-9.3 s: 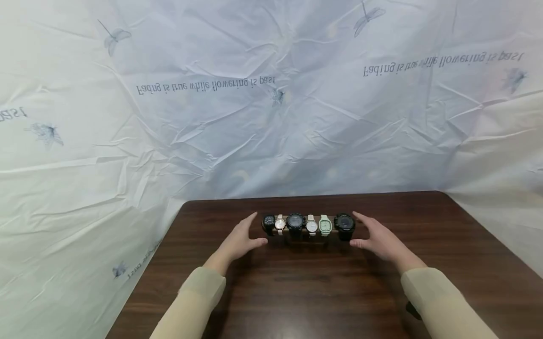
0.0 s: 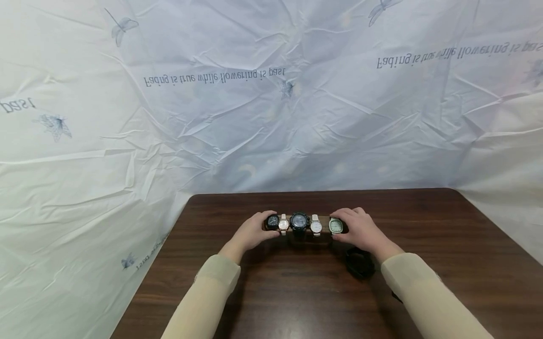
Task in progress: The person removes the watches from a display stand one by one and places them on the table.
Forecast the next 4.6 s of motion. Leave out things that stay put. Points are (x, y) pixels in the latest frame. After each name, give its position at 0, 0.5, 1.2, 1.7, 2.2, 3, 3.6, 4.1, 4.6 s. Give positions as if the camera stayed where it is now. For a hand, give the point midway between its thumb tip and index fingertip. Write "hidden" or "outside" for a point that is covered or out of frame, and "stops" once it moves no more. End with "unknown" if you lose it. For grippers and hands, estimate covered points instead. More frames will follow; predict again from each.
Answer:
pale green digital watch: (336, 225) (343, 226) (354, 225) (357, 225) (361, 226) (368, 234) (351, 244) (334, 254) (325, 261)
right hand: (335, 229) (342, 228) (353, 228) (356, 228) (361, 230) (370, 234) (355, 243) (339, 253) (330, 259)

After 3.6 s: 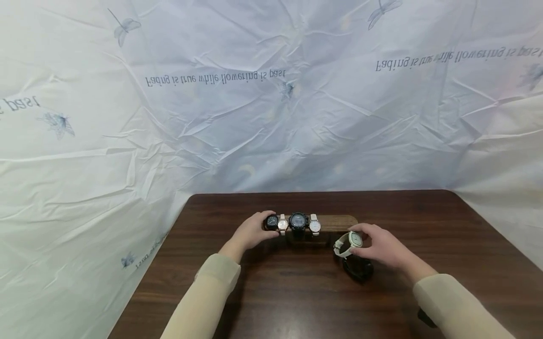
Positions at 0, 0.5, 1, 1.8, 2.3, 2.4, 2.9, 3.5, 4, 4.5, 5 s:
pale green digital watch: (349, 244) (332, 253) (324, 260) (317, 267) stops
right hand: (353, 242) (337, 252) (328, 259) (328, 268) (328, 270) (328, 270) (328, 261) (326, 242) (325, 229) (318, 229) (315, 229)

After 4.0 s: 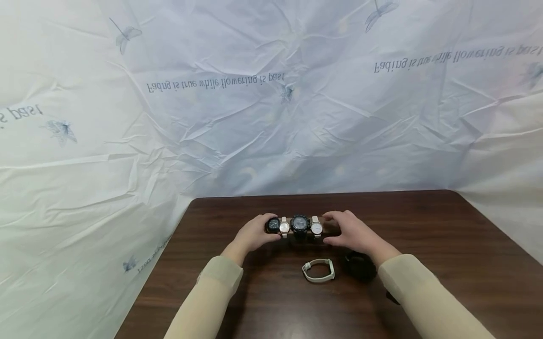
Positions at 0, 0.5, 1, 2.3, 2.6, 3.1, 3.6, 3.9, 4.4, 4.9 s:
white-faced watch with pale pink strap: (316, 228) (316, 228) (317, 228) (336, 227) (343, 226) (352, 227) (354, 227) (355, 227) (363, 229) (366, 235)
right hand: (326, 230) (319, 230) (316, 231) (336, 229) (342, 229) (351, 230) (355, 230) (355, 231) (363, 232) (369, 238)

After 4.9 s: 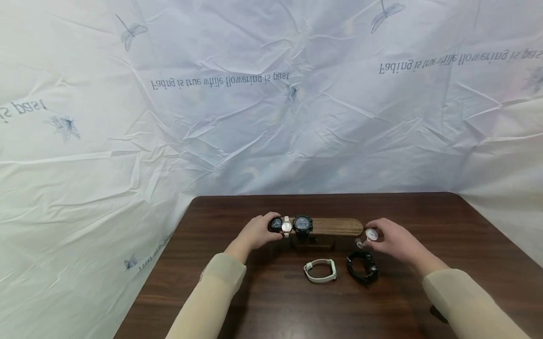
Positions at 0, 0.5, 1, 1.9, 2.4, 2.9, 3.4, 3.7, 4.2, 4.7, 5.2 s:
white-faced watch with pale pink strap: (369, 236) (370, 243) (361, 242) (321, 248) (299, 259) (292, 268) (288, 271) (286, 274) stops
right hand: (371, 239) (371, 245) (364, 243) (324, 250) (303, 259) (295, 269) (294, 273) (295, 276) (293, 277) (293, 276) (300, 263)

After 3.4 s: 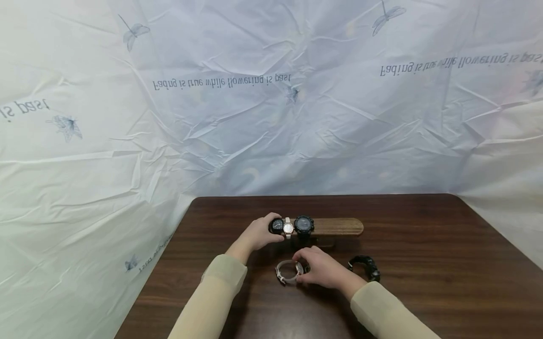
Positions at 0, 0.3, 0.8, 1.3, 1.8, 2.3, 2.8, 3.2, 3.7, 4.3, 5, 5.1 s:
right hand: (296, 273) (297, 277) (295, 277) (295, 276) (302, 264) (316, 247) (327, 239) (335, 233) stops

